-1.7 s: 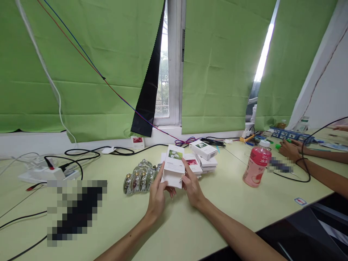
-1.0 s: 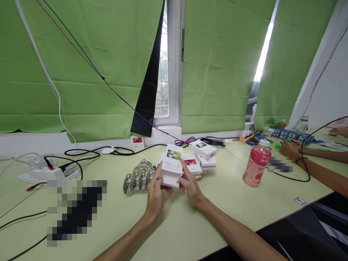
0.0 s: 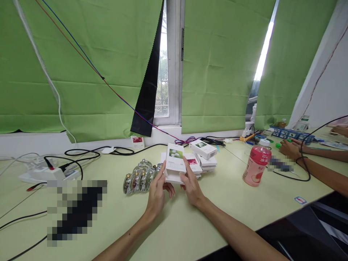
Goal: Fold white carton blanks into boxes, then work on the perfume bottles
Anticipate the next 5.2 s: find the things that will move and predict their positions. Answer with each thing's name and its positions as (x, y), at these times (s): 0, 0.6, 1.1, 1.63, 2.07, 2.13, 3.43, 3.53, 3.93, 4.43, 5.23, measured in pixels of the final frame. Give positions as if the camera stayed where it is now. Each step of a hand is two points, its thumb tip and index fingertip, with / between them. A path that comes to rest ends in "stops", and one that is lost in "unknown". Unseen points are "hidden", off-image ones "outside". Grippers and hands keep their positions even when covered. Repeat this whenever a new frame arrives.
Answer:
left hand: (167, 174)/(165, 163) (168, 174)/(165, 163) (167, 174)/(163, 162) (166, 175)/(164, 164) (165, 176)/(165, 164) (165, 176)/(165, 164) (173, 176)/(165, 161) stops

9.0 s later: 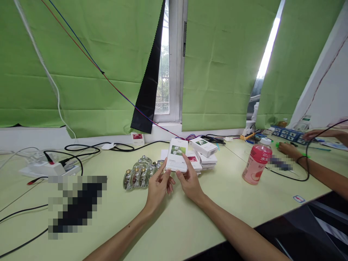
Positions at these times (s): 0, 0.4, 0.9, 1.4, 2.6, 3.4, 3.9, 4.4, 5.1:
right hand: (178, 170)/(183, 153) (178, 170)/(184, 153) (179, 170)/(183, 153) (179, 170)/(183, 153) (180, 169)/(182, 154) (174, 173)/(178, 156) (175, 172)/(177, 158) stops

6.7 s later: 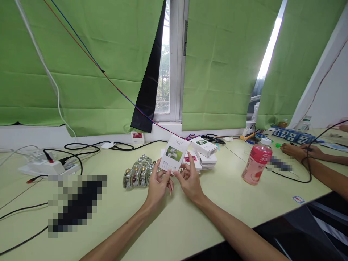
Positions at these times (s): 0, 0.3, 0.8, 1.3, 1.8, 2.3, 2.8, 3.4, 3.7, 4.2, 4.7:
white carton with green flower picture: (174, 154) (174, 154) (175, 155) (166, 160) (162, 163) (163, 168) (177, 180) (174, 182) (173, 182) (173, 182) (173, 179)
left hand: (173, 169)/(163, 158) (174, 169)/(163, 158) (171, 168)/(163, 159) (171, 170)/(161, 156) (168, 164)/(150, 154) (168, 165)/(149, 154) (176, 175)/(165, 155) (178, 178)/(174, 161) (177, 179)/(175, 162) (176, 180)/(173, 161) (166, 173)/(167, 159)
right hand: (176, 172)/(189, 151) (175, 171)/(181, 156) (176, 170)/(182, 156) (174, 174)/(178, 163) (173, 175)/(178, 164) (169, 183)/(175, 167) (186, 167)/(181, 164) (180, 170)/(180, 161) (180, 169)/(179, 163) (184, 167)/(185, 180) (185, 167)/(187, 180)

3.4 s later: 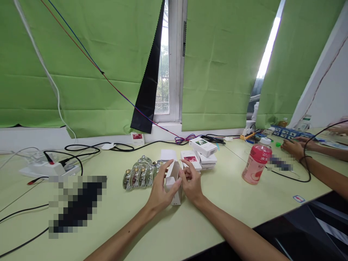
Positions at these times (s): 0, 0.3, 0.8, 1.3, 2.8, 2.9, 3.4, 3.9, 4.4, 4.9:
white carton with green flower picture: (174, 183) (173, 182) (173, 182) (173, 180) (172, 179) (172, 179) (173, 180) (173, 180) (171, 179) (167, 176)
left hand: (178, 178)/(174, 161) (176, 179)/(175, 163) (175, 181)/(173, 162) (165, 173)/(167, 160) (159, 171)/(164, 163) (162, 170)/(165, 164) (165, 171)/(167, 166) (166, 171)/(167, 167) (164, 170)/(162, 164) (160, 170)/(158, 165)
right hand: (180, 170)/(180, 161) (180, 169)/(179, 163) (183, 168)/(185, 181) (185, 167)/(187, 181) (184, 169)/(184, 175) (184, 168)/(184, 171) (184, 168)/(182, 164) (184, 166)/(181, 172) (184, 165)/(180, 166) (180, 167)/(178, 160)

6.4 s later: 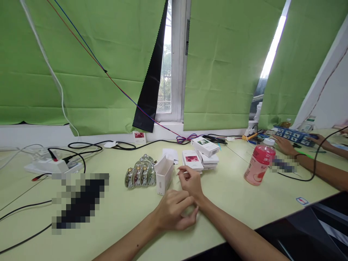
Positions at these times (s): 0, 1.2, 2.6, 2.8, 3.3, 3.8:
folded white paper leaflet: (170, 154) (170, 154) (163, 150) (164, 148) stops
left hand: (193, 208)/(196, 207) (195, 220)/(186, 218) (196, 220)/(187, 220) (196, 220)/(187, 220) (195, 218)/(186, 219) (194, 217)/(185, 219)
right hand: (181, 172)/(177, 170) (173, 158)/(168, 154) (172, 159)/(171, 153) (172, 158)/(172, 153) (177, 158)/(173, 152) (175, 156)/(173, 154)

